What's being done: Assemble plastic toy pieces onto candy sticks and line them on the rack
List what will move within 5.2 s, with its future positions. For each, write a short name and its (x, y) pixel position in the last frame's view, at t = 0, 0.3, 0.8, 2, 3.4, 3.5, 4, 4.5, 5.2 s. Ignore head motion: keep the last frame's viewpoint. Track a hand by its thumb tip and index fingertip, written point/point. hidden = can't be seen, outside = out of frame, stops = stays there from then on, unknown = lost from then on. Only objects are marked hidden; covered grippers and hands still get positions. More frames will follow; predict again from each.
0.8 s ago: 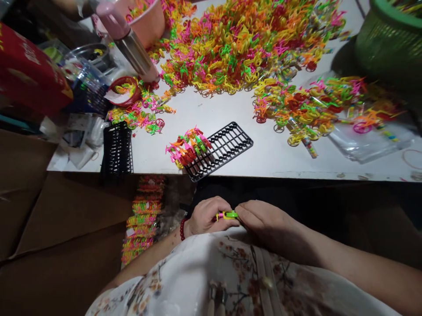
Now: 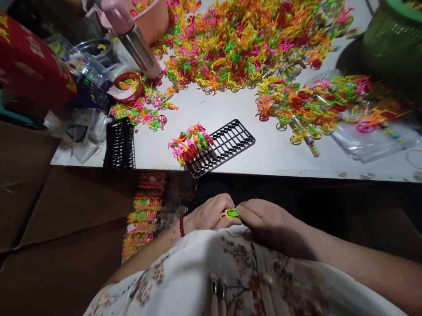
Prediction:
green and pink toy bicycle candy stick: (229, 213) (228, 213) (227, 213) (235, 187) (215, 139) (215, 138) (211, 132) stops
red and orange toy bicycle candy stick: (264, 107) (264, 107) (264, 107) (264, 107) (264, 107) (264, 107) (269, 109) (226, 118) (220, 130)
left hand: (238, 222)/(231, 214) (237, 223)/(230, 214) (238, 225)/(232, 211) (232, 170)/(233, 180) (213, 143)/(220, 120) (213, 144)/(219, 122) (214, 142)/(216, 121) (212, 142)/(216, 117) (216, 128)/(221, 109)
right hand: (249, 220)/(236, 219) (246, 218)/(235, 217) (246, 217)/(238, 222) (249, 184)/(242, 181) (215, 143)/(208, 142) (216, 142)/(209, 140) (281, 107)/(279, 110) (221, 122)/(222, 125) (217, 132)/(213, 132)

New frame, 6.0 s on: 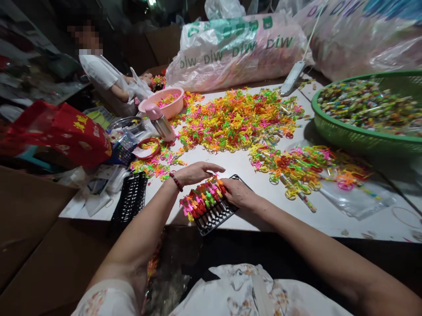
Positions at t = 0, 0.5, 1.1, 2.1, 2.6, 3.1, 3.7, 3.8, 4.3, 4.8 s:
yellow and green toy bicycle candy stick: hidden hidden hidden (254, 188) (225, 181) (225, 184) (225, 189) (225, 189) (225, 189) hidden
green and orange toy bicycle candy stick: hidden hidden hidden hidden (271, 181) (271, 181) (271, 181) (271, 184) (261, 176) (230, 177)
left hand: (212, 177)/(222, 174) (214, 180)/(216, 181) (217, 191)/(219, 174) (218, 202)/(221, 181) (220, 205)/(222, 175) (230, 205)/(232, 180) (227, 200)/(228, 180) (226, 201)/(227, 180) (226, 201)/(229, 178) (226, 202)/(228, 172)
right hand: (221, 189)/(216, 191) (222, 192)/(215, 191) (262, 194)/(258, 191) (253, 193)/(252, 195) (221, 184)/(218, 184) (229, 188)/(224, 187) (274, 188)/(274, 185) (273, 190)/(273, 187) (251, 182)/(256, 186) (226, 181)/(225, 182)

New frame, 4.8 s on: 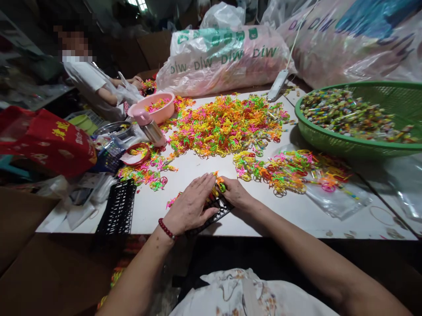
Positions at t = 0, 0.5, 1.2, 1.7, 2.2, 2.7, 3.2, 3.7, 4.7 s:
green and orange toy bicycle candy stick: (220, 183) (219, 188) (219, 194) hidden hidden hidden hidden hidden hidden
yellow toy bicycle candy stick: hidden (244, 167) (243, 163) (236, 173) (223, 181) (224, 188) (221, 191) (221, 191) hidden
yellow and pink toy bicycle candy stick: hidden hidden hidden hidden (246, 170) (246, 170) (242, 170) (246, 167) (226, 188)
left hand: (217, 209)/(218, 178) (226, 207)/(226, 179) (225, 208)/(225, 182) unknown
right hand: (217, 187)/(216, 188) (218, 195)/(211, 189) (248, 161)/(248, 159) (228, 184)/(228, 185) (222, 188)/(219, 189) (221, 188)/(217, 188) (238, 174)/(238, 171) (248, 169)/(248, 163) (222, 190)/(217, 185)

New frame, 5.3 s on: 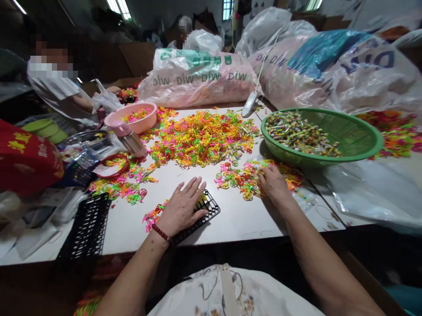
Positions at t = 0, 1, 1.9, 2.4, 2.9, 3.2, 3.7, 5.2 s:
yellow-wheeled toy bicycle candy stick: (261, 175) (209, 190) (206, 195) (206, 195) hidden hidden hidden hidden
green and yellow toy bicycle candy stick: hidden hidden (250, 191) (243, 187) (213, 181) (210, 188) (209, 191) hidden
left hand: (206, 209)/(207, 184) (209, 211)/(206, 182) (208, 211)/(209, 186) (210, 205)/(208, 181) (210, 209)/(208, 183) (211, 207)/(209, 179) (212, 207)/(211, 181) (162, 207)/(165, 191)
right hand: (260, 173)/(260, 173) (206, 191)/(208, 195) (251, 189)/(249, 188) (243, 191)/(242, 192) (208, 185)/(210, 188) (211, 192)/(206, 190) (213, 194)/(206, 191) (177, 232)/(175, 231)

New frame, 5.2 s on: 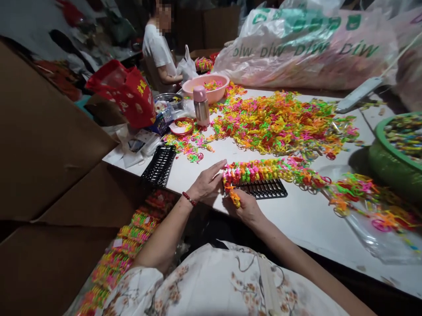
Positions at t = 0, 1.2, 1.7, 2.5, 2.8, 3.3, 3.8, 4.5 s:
pink, yellow and red toy bicycle candy stick: hidden hidden hidden (343, 185) (334, 188) (258, 195) (240, 194) (239, 193)
left hand: (224, 174)/(228, 162) (218, 180)/(220, 172) (224, 189)/(223, 188) (228, 194)/(236, 180) (227, 199)/(239, 191) (225, 197)/(237, 188) (226, 195)/(236, 185) (225, 194)/(236, 185)
right hand: (228, 201)/(226, 200) (227, 201)/(223, 196) (230, 201)/(223, 197) (333, 190)/(333, 194) (333, 189)/(328, 186) (251, 199)/(248, 194) (234, 199)/(230, 192) (233, 199)/(233, 197)

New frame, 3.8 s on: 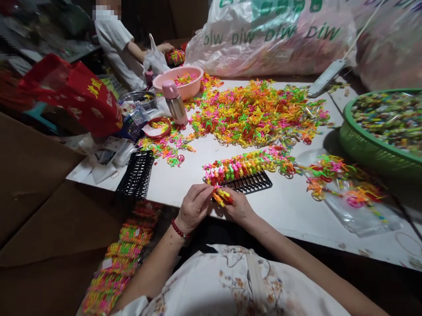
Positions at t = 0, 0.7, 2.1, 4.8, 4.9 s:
orange and yellow toy bicycle candy stick: (218, 199) (219, 197) (219, 196) (222, 209) (223, 205)
pink, yellow and red toy bicycle candy stick: (224, 195) (223, 194) (224, 194) (226, 207) (227, 204)
orange toy bicycle candy stick: (316, 190) (316, 190) (316, 190) (253, 193) (248, 194)
left hand: (209, 198)/(217, 188) (208, 197)/(217, 187) (212, 191)/(213, 188) (214, 215)/(220, 200) (216, 204)/(226, 193)
right hand: (219, 200)/(214, 193) (218, 200)/(218, 197) (218, 196)/(216, 195) (241, 197)/(241, 191) (235, 196)/(235, 191)

